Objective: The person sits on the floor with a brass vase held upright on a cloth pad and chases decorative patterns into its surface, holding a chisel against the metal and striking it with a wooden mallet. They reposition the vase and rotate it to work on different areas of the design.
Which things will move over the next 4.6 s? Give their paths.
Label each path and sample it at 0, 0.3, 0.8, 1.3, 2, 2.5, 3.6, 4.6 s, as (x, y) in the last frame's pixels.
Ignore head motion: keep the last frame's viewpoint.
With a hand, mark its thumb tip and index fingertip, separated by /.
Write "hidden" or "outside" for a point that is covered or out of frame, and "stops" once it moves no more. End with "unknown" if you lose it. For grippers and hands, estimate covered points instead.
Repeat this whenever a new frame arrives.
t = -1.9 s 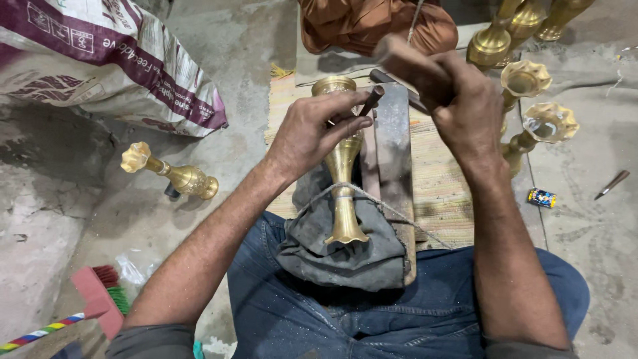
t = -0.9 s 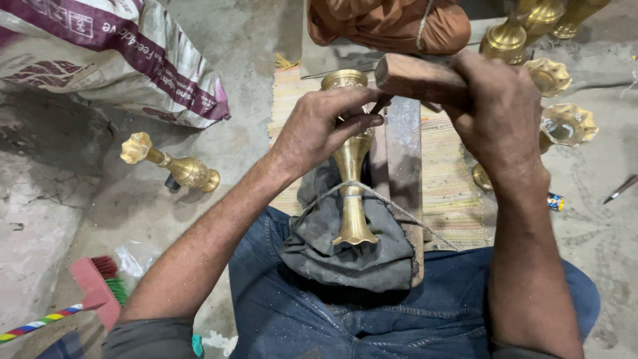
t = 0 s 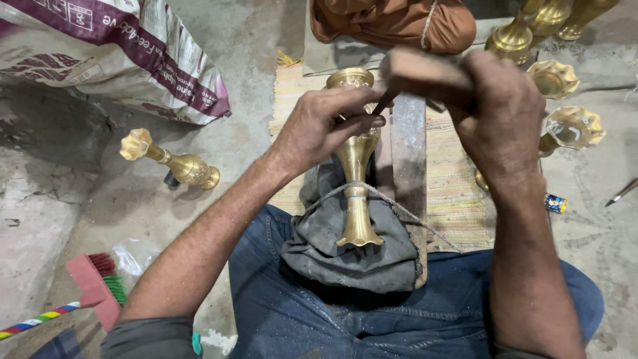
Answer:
wooden mallet: (444, 80) (469, 62) (434, 85) (441, 78) (423, 61) (399, 79) (357, 89) (328, 82)
metal chisel: (383, 103) (381, 102) (374, 106) (370, 105) (340, 106) (319, 108) (306, 113) (287, 111)
left hand: (375, 124)/(383, 93) (374, 126)/(385, 93) (369, 126)/(377, 97) (362, 127)/(373, 96) (338, 129)/(342, 97) (319, 128)/(318, 100) (307, 132)/(309, 107) (288, 134)/(286, 105)
right hand: (443, 88)/(464, 66) (446, 83)/(464, 49) (441, 99)/(460, 81) (451, 88)/(467, 78) (415, 86)/(439, 75) (415, 98)/(419, 90) (372, 104)/(370, 78) (344, 95)/(337, 81)

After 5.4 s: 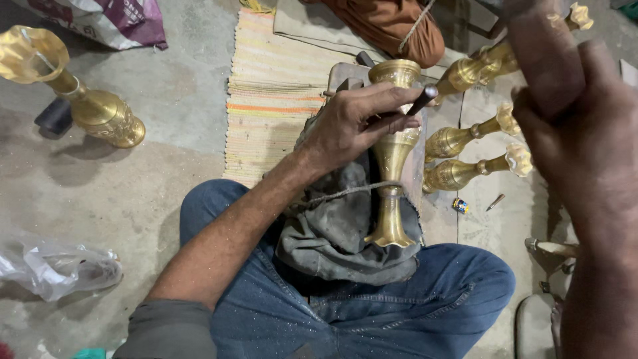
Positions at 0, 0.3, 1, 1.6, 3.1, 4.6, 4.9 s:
wooden mallet: (548, 65) (494, 93) (504, 72) (475, 79) (376, 48) (546, 106) (552, 120)
metal chisel: (419, 104) (412, 106) (401, 103) (392, 100) (297, 54) (529, 122) (521, 127)
left hand: (412, 126)/(421, 94) (408, 127)/(415, 96) (396, 128)/(403, 97) (390, 123)/(392, 93) (307, 55)/(302, 41) (518, 144)/(535, 111) (508, 144)/(536, 113)
right hand: (515, 92)/(553, 76) (511, 106)/(530, 84) (486, 90)/(492, 54) (493, 89)/(505, 74) (386, 68)/(401, 52) (539, 125)/(559, 108) (549, 127)/(573, 116)

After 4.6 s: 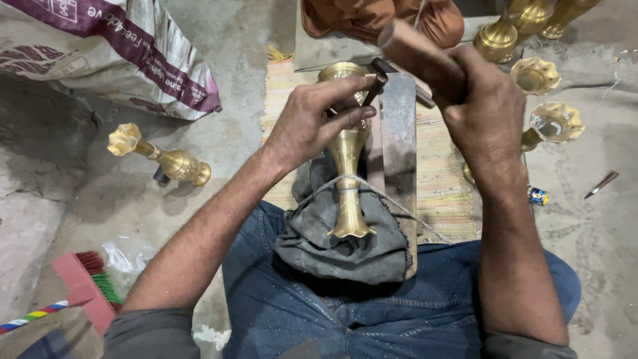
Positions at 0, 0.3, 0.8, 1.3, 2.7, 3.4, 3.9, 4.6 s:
wooden mallet: (434, 66) (430, 80) (437, 69) (449, 48) (414, 78) (387, 85) (377, 66) (353, 46)
metal chisel: (372, 94) (369, 100) (368, 95) (364, 95) (343, 98) (322, 103) (312, 100) (298, 100)
left hand: (370, 117)/(375, 82) (366, 120)/(376, 83) (362, 117)/(370, 83) (356, 118)/(365, 85) (339, 118)/(344, 86) (324, 121)/(325, 90) (314, 123)/(316, 90) (300, 124)/(302, 92)
right hand: (440, 87)/(446, 63) (434, 88)/(448, 68) (442, 84)/(456, 71) (427, 87)/(443, 77) (429, 83)/(441, 68) (406, 89)/(413, 77) (386, 85)/(398, 66) (365, 80)/(370, 62)

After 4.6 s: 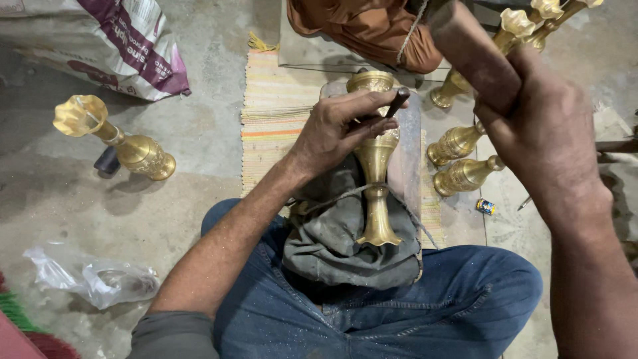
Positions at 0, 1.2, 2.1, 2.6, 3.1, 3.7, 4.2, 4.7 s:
wooden mallet: (483, 65) (442, 73) (411, 61) (402, 83) (403, 80) (391, 85) (414, 92) (369, 75)
metal chisel: (395, 106) (369, 105) (352, 106) (350, 114) (345, 109) (341, 114) (314, 97) (293, 84)
left hand: (392, 130)/(401, 98) (368, 127)/(372, 100) (353, 126)/(355, 98) (351, 129)/(351, 106) (347, 128)/(344, 103) (344, 128)/(342, 102) (347, 128)/(347, 108) (294, 79)/(289, 69)
right hand: (483, 98)/(505, 84) (461, 90)/(476, 71) (427, 85)/(435, 66) (431, 85)/(435, 66) (418, 83)/(427, 63) (403, 89)/(404, 62) (437, 80)/(436, 64) (366, 72)/(372, 64)

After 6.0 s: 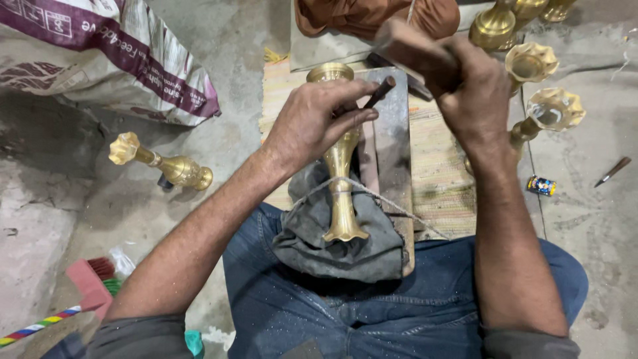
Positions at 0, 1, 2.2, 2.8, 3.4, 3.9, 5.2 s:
wooden mallet: (427, 60) (432, 47) (450, 41) (419, 50) (396, 72) (409, 44) (344, 54)
metal chisel: (376, 97) (371, 98) (361, 100) (355, 100) (346, 101) (332, 101) (287, 108)
left hand: (376, 117)/(376, 87) (367, 121)/(368, 90) (358, 123)/(360, 95) (350, 123)/(354, 91) (346, 122)/(348, 95) (330, 123)/(331, 93) (292, 128)/(288, 100)
right hand: (434, 79)/(438, 53) (419, 78)/(435, 71) (414, 76)/(428, 67) (408, 83)/(422, 63) (398, 80)/(411, 64) (396, 78)/(407, 68) (357, 79)/(364, 60)

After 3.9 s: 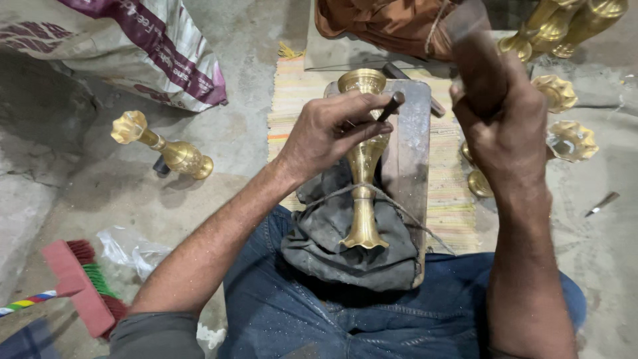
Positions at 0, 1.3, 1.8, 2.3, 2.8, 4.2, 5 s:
wooden mallet: (478, 65) (385, 70) (372, 93) (353, 86) (317, 66) (287, 61) (386, 244)
metal chisel: (389, 110) (343, 111) (335, 108) (331, 108) (316, 109) (304, 111) (229, 154)
left hand: (382, 132)/(389, 102) (345, 132)/(346, 103) (341, 131)/(340, 104) (334, 131)/(335, 103) (321, 132)/(323, 105) (311, 131)/(305, 102) (244, 153)/(250, 145)
right hand: (457, 96)/(473, 88) (426, 92)/(441, 75) (417, 96)/(429, 64) (412, 95)/(420, 66) (392, 95)/(399, 62) (377, 78)/(378, 48) (421, 264)/(431, 249)

